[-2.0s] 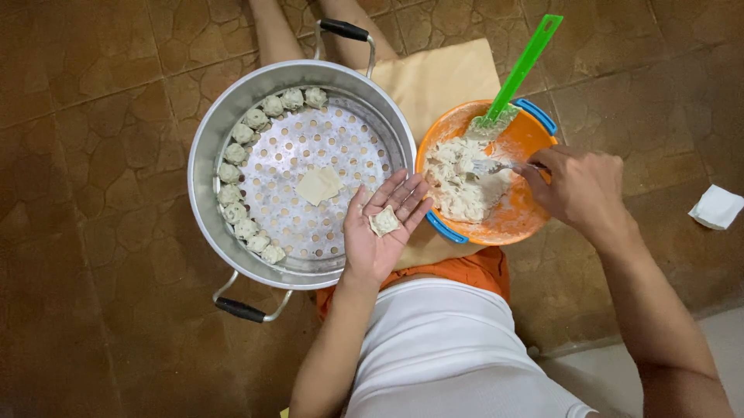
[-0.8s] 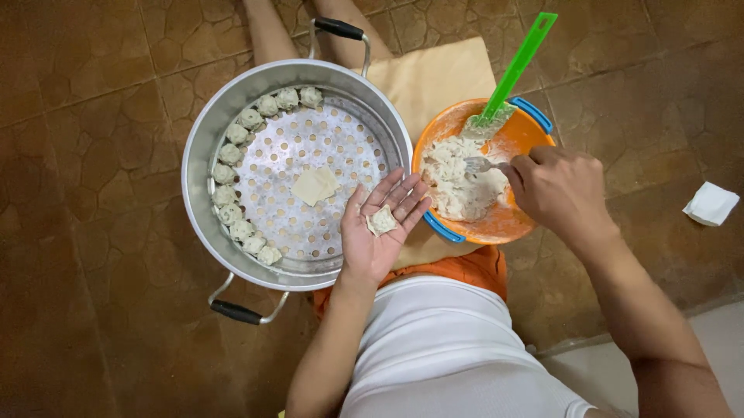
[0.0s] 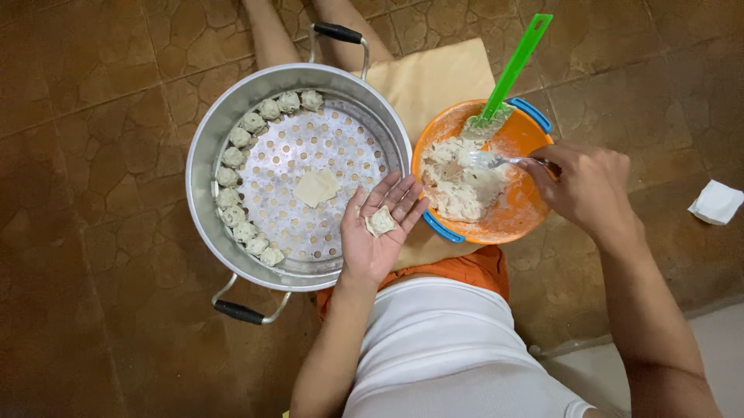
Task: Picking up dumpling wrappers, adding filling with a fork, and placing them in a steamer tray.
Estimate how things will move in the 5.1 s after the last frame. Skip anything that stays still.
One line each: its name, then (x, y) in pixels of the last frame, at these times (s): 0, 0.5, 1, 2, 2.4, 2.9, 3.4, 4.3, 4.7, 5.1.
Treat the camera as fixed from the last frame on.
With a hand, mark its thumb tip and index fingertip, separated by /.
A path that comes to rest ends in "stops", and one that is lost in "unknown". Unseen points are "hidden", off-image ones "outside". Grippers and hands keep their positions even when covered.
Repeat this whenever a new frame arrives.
metal fork: (511, 161) (520, 160) (428, 207) (420, 209) (427, 211) (427, 217) (432, 214) (425, 219) (426, 225) (431, 227)
dumpling wrapper with filling: (380, 222) (379, 224) (377, 220) (372, 225) stops
left hand: (364, 188)/(396, 176) (362, 191)/(394, 179) (355, 183)/(392, 169) (355, 194)/(365, 167) (341, 198)/(352, 165) (358, 194)/(375, 166) (343, 201)/(359, 167) (360, 208)/(354, 171) (365, 199)/(370, 169) (368, 206)/(367, 167)
right hand: (523, 160)/(535, 162) (535, 161)/(541, 162) (452, 200)/(450, 199) (446, 201)/(437, 198) (450, 195)/(440, 199) (479, 213)/(438, 209) (476, 203)/(445, 205) (479, 217)/(430, 214) (477, 215)/(436, 212) (481, 220)/(445, 220)

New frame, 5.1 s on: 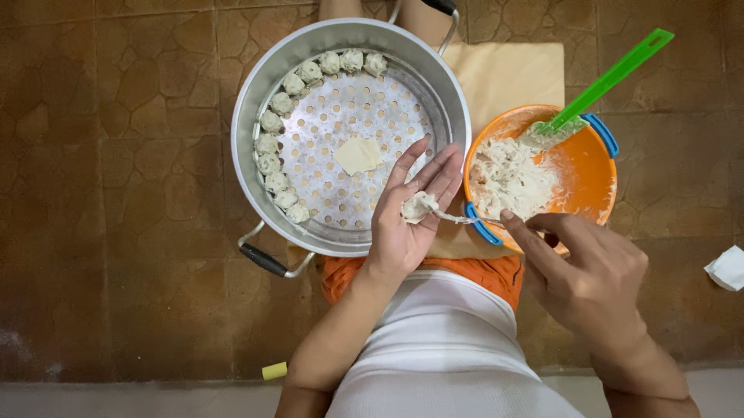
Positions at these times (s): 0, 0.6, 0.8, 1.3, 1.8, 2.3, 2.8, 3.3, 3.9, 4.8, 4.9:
metal fork: (485, 221) (492, 217) (491, 217) (487, 212) (483, 215) (489, 218) (492, 217) (488, 213) (496, 209) (502, 215) (502, 215)
left hand: (420, 184)/(427, 145) (427, 187)/(435, 152) (422, 181)/(432, 150) (428, 182)/(436, 150) (408, 169)/(436, 146) (423, 180)/(432, 143) (428, 180)/(435, 143) (418, 170)/(439, 147) (425, 179)/(433, 142) (427, 182)/(443, 145) (425, 170)/(445, 146)
right hand: (539, 226)/(504, 217) (518, 227)/(507, 216) (529, 224)/(506, 216) (535, 218)/(502, 209) (539, 227)/(507, 209) (545, 228)/(503, 216) (533, 229)/(504, 215) (541, 229)/(514, 217) (564, 228)/(515, 210) stops

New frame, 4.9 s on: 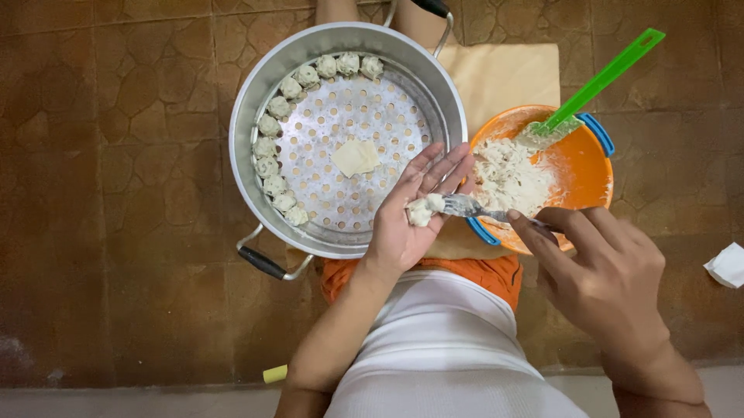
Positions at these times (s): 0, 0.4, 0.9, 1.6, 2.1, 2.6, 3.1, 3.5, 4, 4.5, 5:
metal fork: (498, 215) (496, 211) (492, 217) (492, 224) (500, 223) (503, 219) (499, 217) (496, 217) (506, 219) (510, 213) (543, 213)
left hand: (421, 172)/(440, 148) (426, 187)/(432, 147) (432, 195)/(439, 146) (417, 171)/(441, 148) (431, 193)/(440, 151) (431, 178)/(452, 157) (433, 183)/(448, 152) (438, 185)/(451, 154) (416, 172)/(444, 145) (440, 180)/(454, 148) (406, 162)/(441, 138)
right hand: (558, 226)/(511, 219) (569, 225)/(514, 211) (559, 236)/(507, 215) (554, 228)/(511, 221) (564, 227)/(516, 221) (561, 227)/(520, 217) (560, 232)/(514, 214) (571, 227)/(514, 214) (577, 231)/(523, 216) (573, 226)/(522, 214) (619, 224)/(583, 217)

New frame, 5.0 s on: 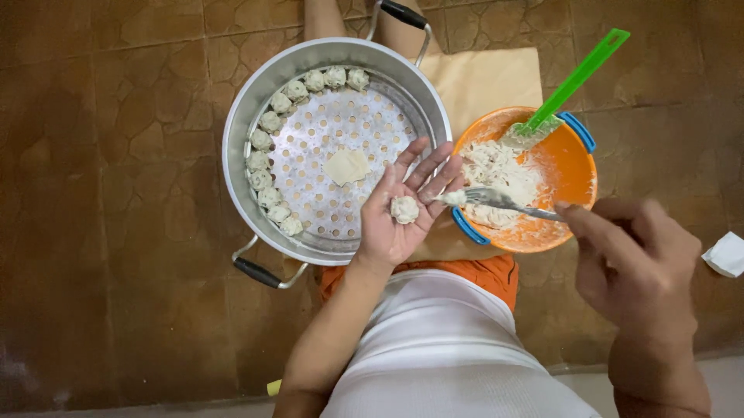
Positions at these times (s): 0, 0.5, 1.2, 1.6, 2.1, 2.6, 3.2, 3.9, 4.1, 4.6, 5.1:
metal fork: (525, 210) (551, 185) (557, 180) (538, 178) (544, 175) (537, 190) (464, 207) (465, 205) (467, 205) (465, 213) (474, 211)
left hand: (392, 167)/(424, 143) (384, 169)/(416, 147) (383, 174)/(411, 152) (384, 175)/(415, 153) (382, 175)/(412, 154) (398, 180)/(414, 151) (415, 183)/(424, 149) (401, 176)/(420, 150) (400, 175)/(419, 149) (395, 175)/(416, 152) (388, 177)/(414, 152)
right hand: (599, 217)/(563, 211) (573, 180)/(581, 193) (573, 176)/(580, 189) (551, 179)/(558, 180) (566, 179)/(568, 175) (568, 192)/(568, 192) (490, 206)/(480, 200) (489, 207)/(486, 194) (489, 202)/(488, 197) (508, 209)/(490, 210) (495, 210)/(495, 201)

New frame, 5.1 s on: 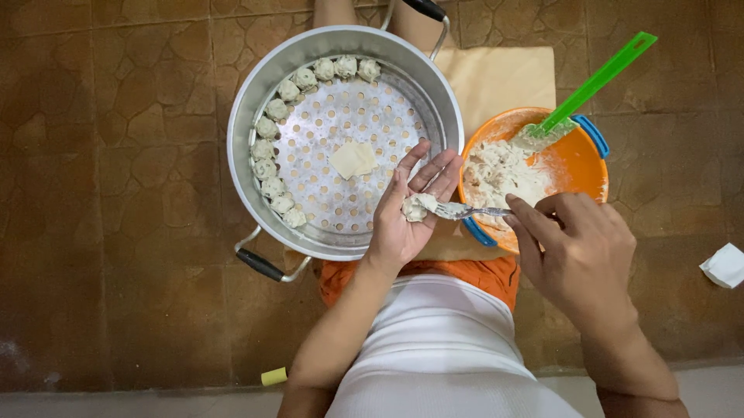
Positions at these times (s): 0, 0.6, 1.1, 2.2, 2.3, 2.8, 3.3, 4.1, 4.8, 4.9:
left hand: (399, 173)/(426, 148) (425, 180)/(435, 149) (409, 172)/(432, 145) (426, 180)/(437, 150) (426, 180)/(437, 149) (422, 187)/(439, 146) (427, 182)/(437, 148) (427, 181)/(438, 151) (426, 184)/(437, 148) (422, 178)/(435, 149)
right hand: (507, 212)/(508, 203) (531, 214)/(508, 216) (540, 209)/(503, 199) (539, 215)/(501, 208) (539, 216)/(505, 209) (534, 216)/(514, 211) (547, 222)/(503, 203) (549, 225)/(500, 214) (552, 228)/(513, 212) (564, 225)/(518, 213)

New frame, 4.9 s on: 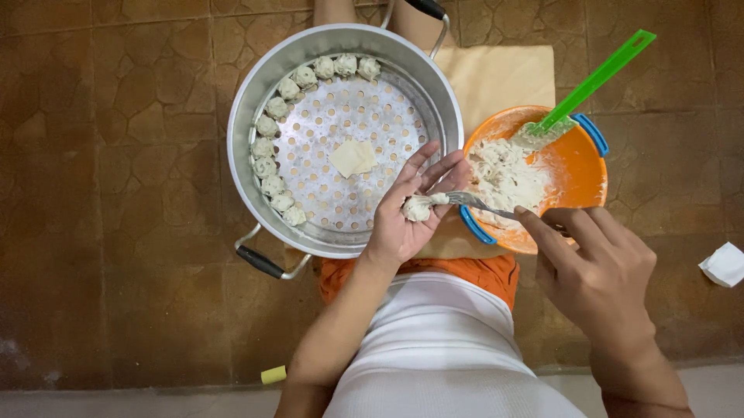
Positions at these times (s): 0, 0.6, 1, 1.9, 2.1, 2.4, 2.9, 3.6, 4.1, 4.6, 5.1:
metal fork: (496, 211) (488, 215) (482, 215) (478, 208) (481, 214) (486, 214) (489, 215) (487, 209) (486, 213) (494, 216) (565, 204)
left hand: (421, 177)/(435, 148) (421, 179)/(432, 147) (417, 169)/(439, 148) (428, 179)/(440, 148) (426, 183)/(434, 145) (418, 181)/(435, 144) (426, 179)/(437, 149) (421, 170)/(443, 149) (426, 185)/(436, 150) (403, 167)/(425, 144) (386, 162)/(425, 144)
right hand: (562, 224)/(517, 212) (539, 228)/(503, 213) (543, 225)/(501, 210) (541, 230)/(499, 210) (530, 232)/(493, 212) (552, 228)/(503, 207) (561, 227)/(511, 214) (554, 223)/(512, 211) (551, 231)/(502, 210) (569, 236)/(524, 210) (597, 212)/(581, 193)

